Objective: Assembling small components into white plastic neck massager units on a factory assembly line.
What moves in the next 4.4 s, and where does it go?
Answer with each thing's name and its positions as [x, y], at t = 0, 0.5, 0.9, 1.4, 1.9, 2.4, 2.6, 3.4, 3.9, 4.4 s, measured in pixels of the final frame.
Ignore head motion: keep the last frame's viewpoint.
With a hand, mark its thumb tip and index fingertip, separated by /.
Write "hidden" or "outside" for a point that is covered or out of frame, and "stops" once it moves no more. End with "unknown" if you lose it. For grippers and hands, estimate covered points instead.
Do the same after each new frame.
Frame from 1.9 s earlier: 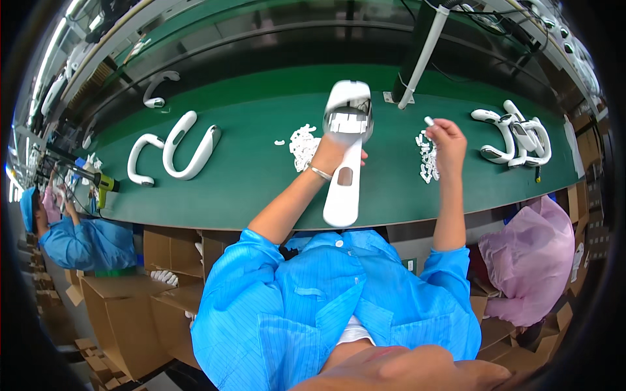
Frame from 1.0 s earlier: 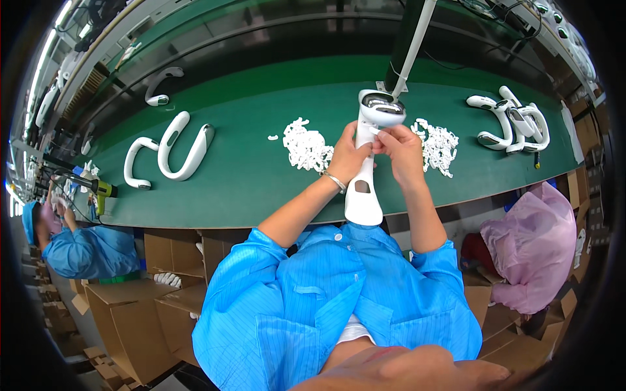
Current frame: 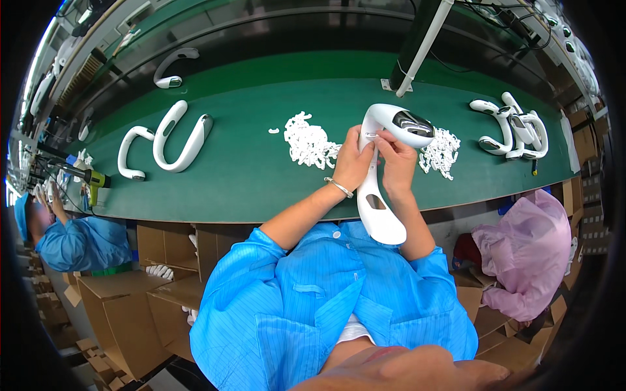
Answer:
white U-shaped neck massager: [378, 156] [377, 163] [377, 162] [305, 150] [298, 142] [302, 140] [315, 141] [349, 149] [393, 134] [531, 126]
left hand: [374, 146]/[370, 134] [372, 144]/[373, 133] [370, 142]/[372, 139] [322, 159]/[329, 149] [304, 148]/[304, 134] [304, 145]/[304, 133] [311, 143]/[311, 130] [329, 137]/[333, 135] [394, 130]/[399, 118] [317, 71]/[312, 67]
right hand: [378, 142]/[379, 137] [387, 145]/[389, 136] [380, 143]/[379, 136] [346, 123]/[340, 118] [335, 143]/[330, 139] [338, 141]/[336, 138] [332, 137]/[329, 137] [346, 134]/[337, 134] [403, 142]/[392, 134] [532, 142]/[536, 150]

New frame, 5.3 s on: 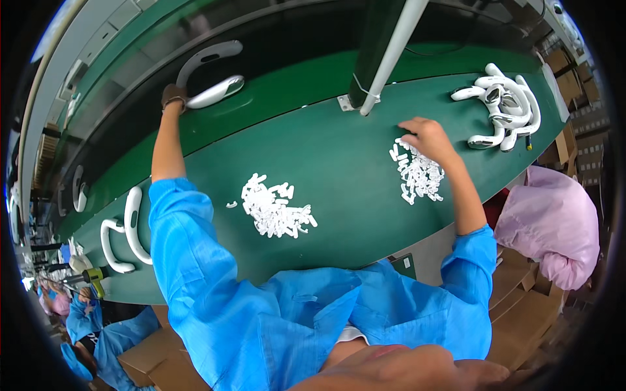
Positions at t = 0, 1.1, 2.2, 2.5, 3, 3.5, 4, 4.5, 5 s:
white U-shaped neck massager: [201, 78] [303, 195] [346, 189] [346, 190] [343, 185] [344, 191] [332, 204] [274, 181] [308, 171]
small white plastic cap: hidden [346, 212] [336, 197] [334, 197] [338, 191] hidden hidden hidden hidden
small white plastic cap: hidden hidden hidden hidden hidden hidden hidden [294, 176] [303, 197]
left hand: [183, 89]/[178, 94] [311, 203]/[309, 173] [332, 207]/[326, 182] [329, 205]/[328, 182] [322, 198]/[330, 180] [334, 200]/[340, 188] [326, 231]/[328, 210] [271, 221]/[266, 198] [302, 213]/[295, 186]
right hand: [409, 140]/[407, 128] [357, 214]/[351, 211] [344, 201]/[344, 198] [344, 204]/[343, 198] [344, 195]/[346, 183] [344, 202]/[336, 187] [341, 174]/[331, 163] [302, 182]/[300, 177] [319, 198]/[306, 191]

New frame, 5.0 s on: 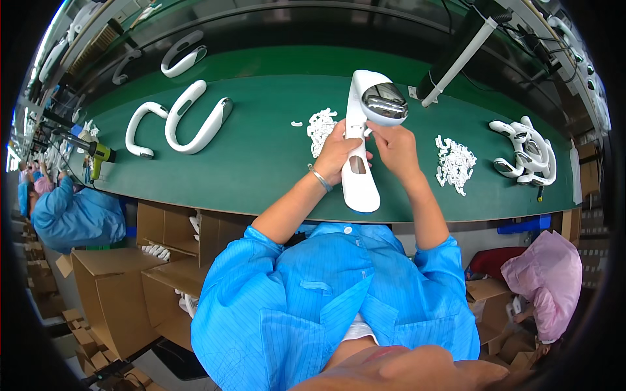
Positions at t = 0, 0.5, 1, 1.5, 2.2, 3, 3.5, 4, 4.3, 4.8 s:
white U-shaped neck massager: [364, 132] [378, 139] [398, 144] [415, 163] [432, 195] [483, 164] [558, 156] [544, 165] [542, 156] [544, 151]
white U-shaped neck massager: [180, 56] [180, 56] [180, 56] [180, 56] [180, 56] [180, 56] [180, 56] [180, 56] [285, 32] [322, 14]
small white plastic cap: [368, 132] [376, 137] [375, 142] [386, 145] hidden hidden hidden hidden hidden hidden
left hand: [362, 143]/[361, 125] [372, 144]/[372, 130] [379, 151]/[379, 129] [381, 150]/[381, 133] [406, 169]/[407, 147] [470, 138]/[467, 131] [415, 86]/[412, 80] [286, 56]/[277, 48] [246, 51]/[226, 52] [284, 55]/[284, 59]
right hand: [379, 138]/[372, 128] [383, 145]/[383, 135] [382, 148]/[381, 144] [392, 153]/[397, 137] [410, 167]/[412, 142] [459, 177]/[463, 158] [550, 174]/[549, 176] [548, 195]/[553, 195] [550, 181]/[552, 184] [441, 144]/[443, 138]

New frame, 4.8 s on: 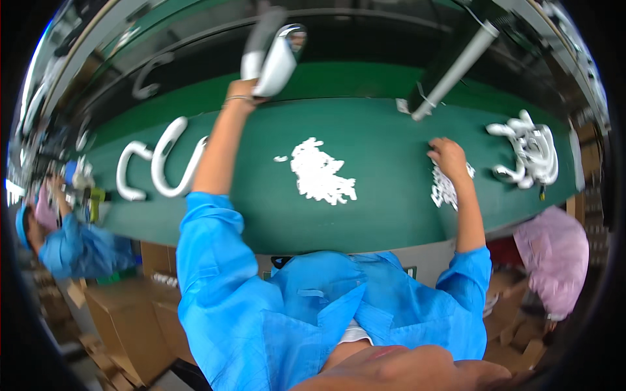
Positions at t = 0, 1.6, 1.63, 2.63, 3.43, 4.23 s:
white U-shaped neck massager: [269, 59] [395, 189] [395, 189] [396, 206] [296, 176] [366, 174]
left hand: [257, 79]/[258, 82] [396, 180]/[398, 165] [396, 180]/[398, 166] [391, 185]/[399, 179] [308, 178]/[311, 169] [356, 185]/[355, 165]
right hand: [433, 156]/[435, 149] [407, 180]/[405, 173] [407, 180]/[405, 174] [407, 189]/[406, 183] [344, 165]/[344, 160] [366, 182]/[366, 171]

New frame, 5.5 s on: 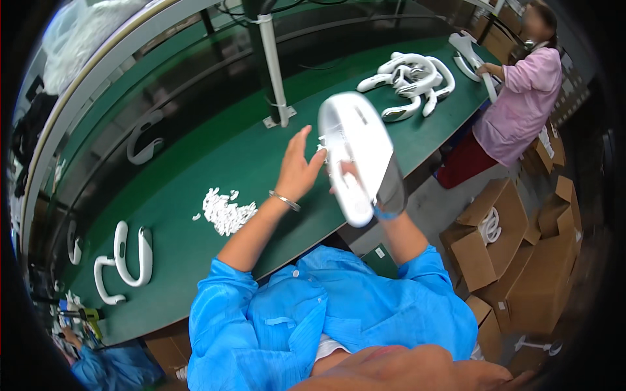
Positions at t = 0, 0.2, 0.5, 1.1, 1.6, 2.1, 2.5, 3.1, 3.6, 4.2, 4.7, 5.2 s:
white U-shaped neck massager: [357, 152] [429, 84] [453, 65] [444, 79] [418, 71] [418, 71] [418, 71] [418, 71] [418, 71] hidden hidden hidden
white U-shaped neck massager: [142, 139] [142, 139] [142, 139] [142, 139] [167, 121] [207, 148] [243, 202] [262, 177] [283, 153] [424, 76] [408, 78] [406, 81]
white U-shaped neck massager: [73, 243] [73, 243] [73, 243] [73, 243] [73, 243] [73, 243] [73, 243] [73, 243] [73, 243] [73, 243] [73, 243] [99, 212]
small white plastic cap: hidden hidden hidden hidden hidden hidden [345, 121] [331, 127] hidden hidden hidden hidden
left hand: [320, 153]/[308, 130] [272, 139]/[268, 124] [179, 162]/[174, 159] [147, 148]/[138, 162] [165, 143]/[166, 145] [222, 165]/[226, 163] [263, 167]/[265, 161] [269, 172]/[266, 158] [276, 157]/[266, 144] [246, 155]/[242, 142] [177, 207]/[168, 195] [99, 224]/[97, 230]
right hand: [356, 158]/[341, 151] [430, 98]/[432, 94] [453, 82]/[452, 87] [464, 85]/[463, 87] [332, 139]/[328, 130] [331, 126]/[327, 125] [353, 125]/[350, 122] [338, 128]/[334, 127] [323, 148]/[320, 140] [430, 93]/[444, 93] [418, 93]/[442, 94] [380, 131]/[380, 119]

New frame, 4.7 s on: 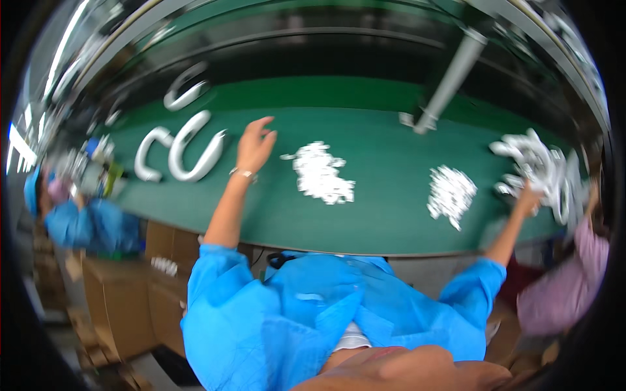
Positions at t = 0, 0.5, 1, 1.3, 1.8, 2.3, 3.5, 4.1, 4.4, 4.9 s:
white U-shaped neck massager: [183, 89] [182, 94] [192, 81] [212, 81] [298, 117] [322, 124] [342, 165] [350, 196] [349, 195] [359, 192]
small white plastic cap: hidden hidden hidden hidden hidden hidden [355, 173] [365, 181] [371, 185] [365, 190]
left hand: [273, 137]/[270, 122] [177, 105]/[170, 108] [194, 98]/[194, 97] [224, 88]/[222, 79] [323, 134]/[333, 140] [330, 143]/[340, 145] [346, 176]/[350, 170] [357, 197]/[357, 173] [358, 197]/[358, 171] [364, 199]/[365, 174]
right hand: [528, 180]/[543, 195] [487, 194]/[492, 183] [460, 177]/[461, 168] [419, 182]/[416, 167] [442, 183]/[441, 173] [439, 179]/[438, 171] [362, 177]/[360, 174] [369, 190]/[368, 188] [379, 188]/[377, 184] [374, 194]/[368, 188]

